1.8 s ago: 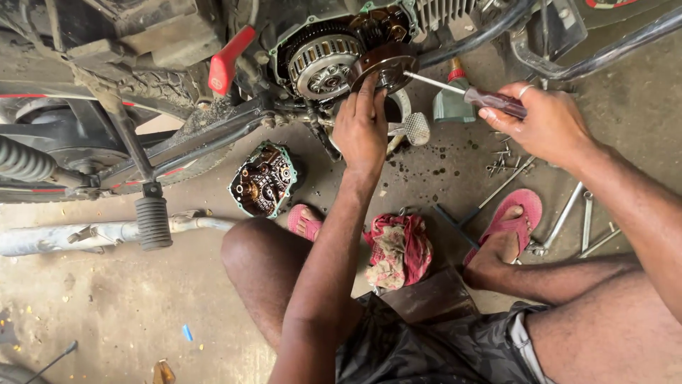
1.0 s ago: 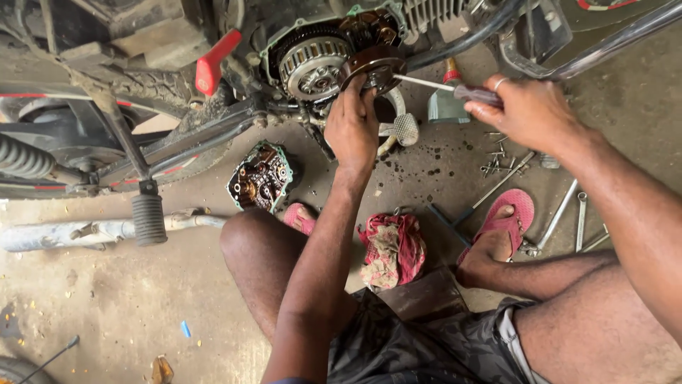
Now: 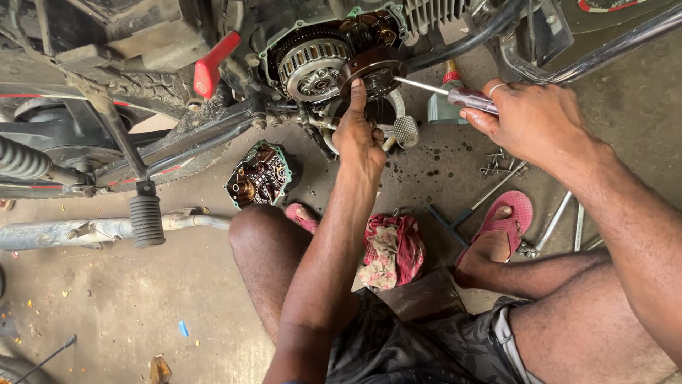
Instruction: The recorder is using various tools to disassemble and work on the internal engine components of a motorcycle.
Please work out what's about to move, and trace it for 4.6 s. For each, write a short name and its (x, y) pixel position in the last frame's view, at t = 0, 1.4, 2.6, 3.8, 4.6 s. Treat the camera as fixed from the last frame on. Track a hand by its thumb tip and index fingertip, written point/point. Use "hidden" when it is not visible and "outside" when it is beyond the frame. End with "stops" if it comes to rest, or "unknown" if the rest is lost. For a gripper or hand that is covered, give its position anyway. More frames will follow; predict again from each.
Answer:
screwdriver with maroon handle: (450, 94) (450, 97) (461, 94) (491, 140) (460, 171)
small round metal cover plate: (376, 80) (378, 79) (381, 82) (290, 180) (280, 179)
left hand: (357, 82)/(368, 102) (355, 83)/(367, 95) (365, 84)/(379, 101) (278, 178)/(292, 170) (239, 183)/(248, 176)
right hand: (465, 117)/(496, 105) (463, 122)/(490, 112) (480, 116)/(509, 102) (519, 148)/(527, 143) (493, 182)/(518, 165)

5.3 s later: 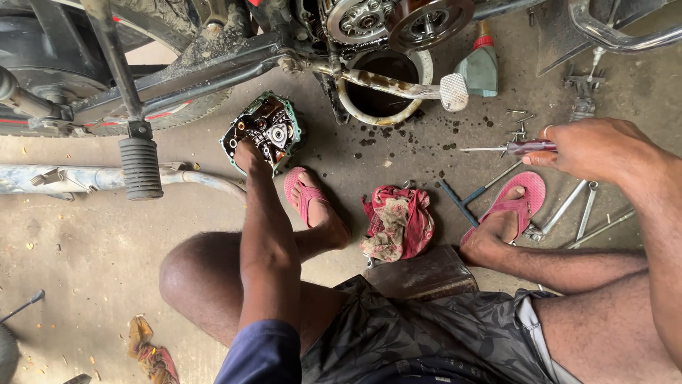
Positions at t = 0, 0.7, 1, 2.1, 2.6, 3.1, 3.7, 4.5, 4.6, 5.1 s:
screwdriver with maroon handle: (509, 148) (494, 161) (495, 172) (454, 202) stops
red and beige rag: (397, 223) (397, 223) (397, 223) (435, 180) (457, 179) (454, 181) (437, 184) (430, 198) (433, 204) (411, 236)
left hand: (249, 141)/(257, 151) (254, 131)/(249, 126) (295, 124)/(269, 126) (433, 157)/(402, 143) (460, 159)/(467, 164) (439, 151)/(460, 165) (424, 167)/(431, 161) (415, 161)/(444, 174) (417, 170)/(438, 179) (416, 204)/(402, 204)
right hand: (526, 161)/(548, 149) (495, 165)/(522, 167) (486, 170)/(507, 176) (449, 160)/(440, 179) (475, 155)/(455, 169) (468, 164)/(473, 143) (453, 199)/(455, 159) (450, 213)/(427, 185) (451, 209)/(449, 208) (463, 216)/(455, 196)

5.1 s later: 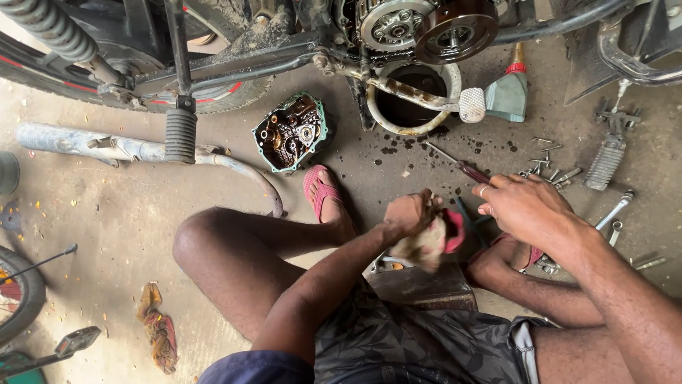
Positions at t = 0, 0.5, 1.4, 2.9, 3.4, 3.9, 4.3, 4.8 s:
red and beige rag: (432, 237) (421, 212) stops
blue T-handle socket wrench: (476, 222) (476, 222) (544, 194) (419, 102) (425, 98) (409, 74) (407, 75) (418, 125)
left hand: (440, 204)/(426, 203) (466, 363)/(473, 320) (425, 202)/(438, 197) (423, 48)/(412, 21) (443, 85)/(428, 63) (441, 242)/(425, 236) (471, 220)/(463, 225) (407, 225)/(371, 254)
right hand: (485, 213)/(479, 193) (482, 198)/(487, 191) (518, 184)/(508, 194) (434, 197)/(411, 180) (419, 190)/(402, 172) (422, 197)/(395, 186) (437, 215)/(402, 210) (401, 239)/(412, 223)

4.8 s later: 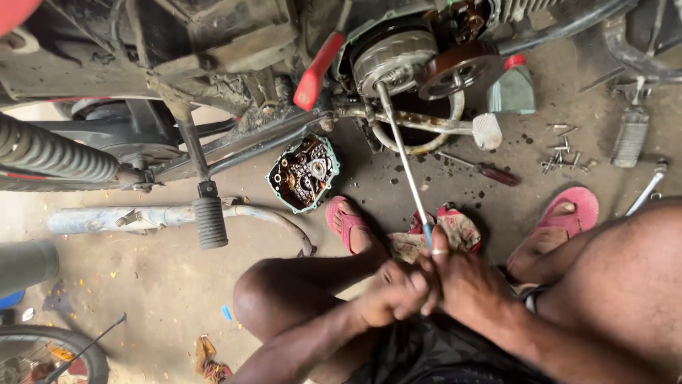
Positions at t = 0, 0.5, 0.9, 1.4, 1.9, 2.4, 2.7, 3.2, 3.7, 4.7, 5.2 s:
blue T-handle socket wrench: (418, 197) (414, 195) (410, 203) (409, 210) (408, 211) (412, 211) (403, 219) (421, 210) (443, 204) (439, 208) (437, 198)
left hand: (426, 286)/(397, 317) (404, 155)/(410, 147) (398, 162)/(406, 149) (418, 292)/(417, 283) (429, 313)/(416, 300) (436, 272)/(437, 247) (410, 146)/(424, 138) (375, 116)/(392, 113) (415, 99)/(426, 103) (420, 145)/(405, 115) (502, 287)/(509, 249)
right hand: (420, 279)/(427, 258) (414, 260)/(436, 221) (469, 233)/(441, 225) (443, 229)/(413, 238) (419, 279)/(420, 286) (436, 284)/(439, 285) (419, 307)/(410, 272) (424, 263)/(436, 226) (461, 247)/(435, 228) (439, 245)/(432, 224) (493, 244)/(482, 247)

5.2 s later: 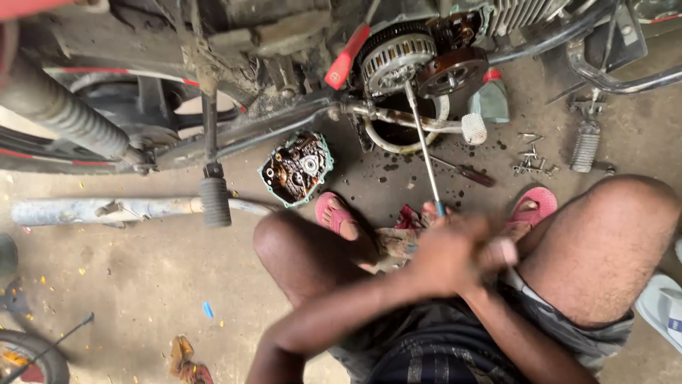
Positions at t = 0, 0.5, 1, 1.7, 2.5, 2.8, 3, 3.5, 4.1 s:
blue T-handle socket wrench: (434, 186) (428, 183) (429, 193) (438, 192) (415, 201) (433, 196) (430, 198) (430, 199) (424, 200)
left hand: (492, 259)/(497, 227) (376, 149)/(383, 155) (422, 126)/(413, 127) (421, 127)/(426, 118) (397, 119)/(410, 112) (404, 113)/(406, 112) (405, 119)/(411, 110) (401, 113)/(407, 114) (397, 106)/(400, 106)
right hand: (480, 228)/(472, 230) (453, 235)/(454, 192) (432, 221)/(411, 204) (493, 204)/(491, 176) (461, 256)/(487, 226) (471, 263)/(448, 267) (451, 260)/(448, 252) (425, 225)/(411, 205) (424, 225)/(421, 215)

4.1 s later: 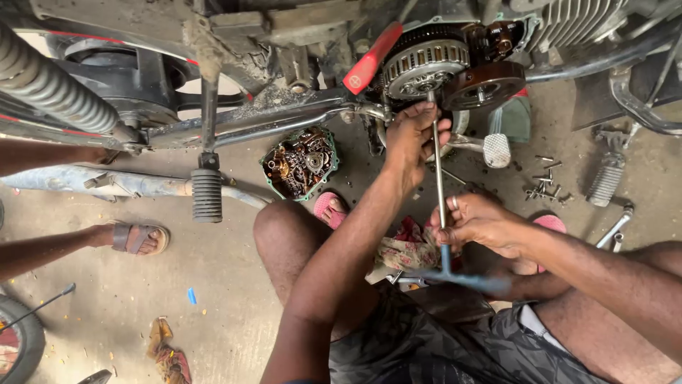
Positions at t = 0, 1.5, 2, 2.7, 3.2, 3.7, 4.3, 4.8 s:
blue T-handle socket wrench: (442, 211) (445, 218) (457, 212) (459, 216) (453, 220) (438, 243) (439, 229) (438, 216)
left hand: (429, 107)/(431, 107) (440, 110)/(437, 101) (441, 119)/(435, 98) (435, 106)/(437, 100) (435, 100)/(439, 107) (362, 147)/(369, 148) (418, 130)/(411, 118) (427, 112)/(432, 110)
right hand: (438, 238)/(435, 226) (443, 244)/(429, 230) (456, 239)/(439, 223) (451, 250)/(453, 235) (456, 258)/(441, 238) (452, 281)/(442, 265) (442, 259)/(432, 239) (440, 250)/(422, 237)

